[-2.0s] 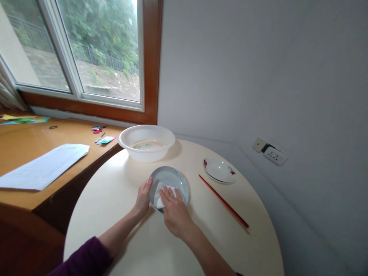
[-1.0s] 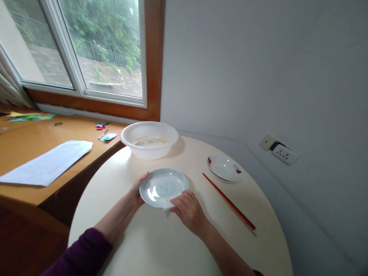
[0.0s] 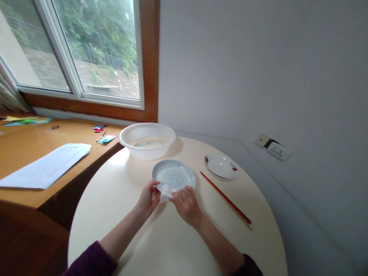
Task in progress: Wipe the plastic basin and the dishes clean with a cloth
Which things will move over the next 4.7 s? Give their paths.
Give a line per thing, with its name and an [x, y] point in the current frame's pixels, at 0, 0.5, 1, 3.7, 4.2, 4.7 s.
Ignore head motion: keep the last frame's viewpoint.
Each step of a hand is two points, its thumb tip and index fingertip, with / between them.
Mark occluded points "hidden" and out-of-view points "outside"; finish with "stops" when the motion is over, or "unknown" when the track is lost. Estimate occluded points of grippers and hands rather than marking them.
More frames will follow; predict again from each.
blue-grey patterned plate: [174, 178] [166, 178] [163, 190] [164, 208] [159, 200] [153, 187]
white cloth: [166, 192] [164, 197] [182, 189] hidden hidden [167, 208]
left hand: [159, 182]/[161, 179] [152, 174]/[152, 169] [153, 174]/[155, 171] [157, 175]/[156, 177] [151, 173]/[153, 174] [144, 169]/[145, 175]
right hand: [171, 199]/[171, 198] [173, 199]/[169, 199] [188, 188]/[183, 190] unknown

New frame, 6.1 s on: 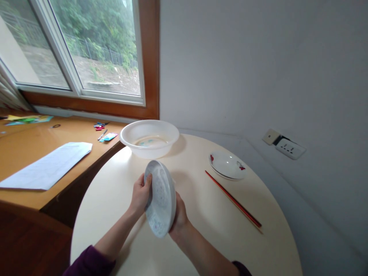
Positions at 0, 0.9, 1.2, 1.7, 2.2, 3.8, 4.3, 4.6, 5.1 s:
blue-grey patterned plate: [160, 199] [165, 187] [168, 185] [171, 176] [167, 175] [181, 195] [182, 198] [179, 192] [175, 187]
white cloth: hidden [190, 195] [186, 198] [180, 203] [188, 192] hidden hidden hidden [201, 191]
left hand: [153, 173]/[155, 176] [148, 171]/[148, 176] [154, 174]/[152, 167] [166, 194]/[159, 172] [157, 191]/[156, 173] [167, 179]/[172, 184] [166, 177]/[161, 173] [164, 177]/[164, 181] [161, 176]/[162, 181]
right hand: [170, 183]/[155, 184] [176, 195]/[175, 194] [180, 190]/[178, 193] [183, 183]/[179, 183] [183, 185]/[183, 182] unknown

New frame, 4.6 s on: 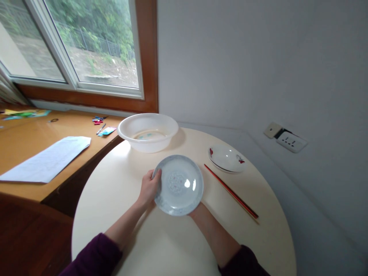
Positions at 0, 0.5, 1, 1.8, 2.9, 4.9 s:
blue-grey patterned plate: [178, 185] [173, 179] [181, 161] [184, 151] [189, 150] [192, 150]
white cloth: hidden [199, 184] [195, 219] [195, 225] [195, 228] [239, 188]
left hand: [162, 170]/[163, 175] [159, 169]/[161, 174] [168, 159]/[171, 161] [173, 149]/[174, 152] [180, 155]/[180, 158] [216, 159]/[212, 159]

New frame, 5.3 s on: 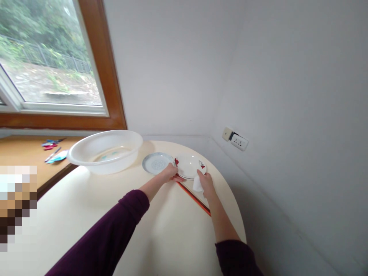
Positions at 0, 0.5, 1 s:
white cloth: [198, 184] [203, 187] [180, 192]
white dish with red flowers: [190, 166] [192, 161] [160, 164]
left hand: [182, 171]/[177, 166] [182, 170]/[176, 159] [150, 172]/[141, 155]
right hand: [197, 170]/[198, 171] [200, 175]/[199, 171] [173, 174]/[170, 171]

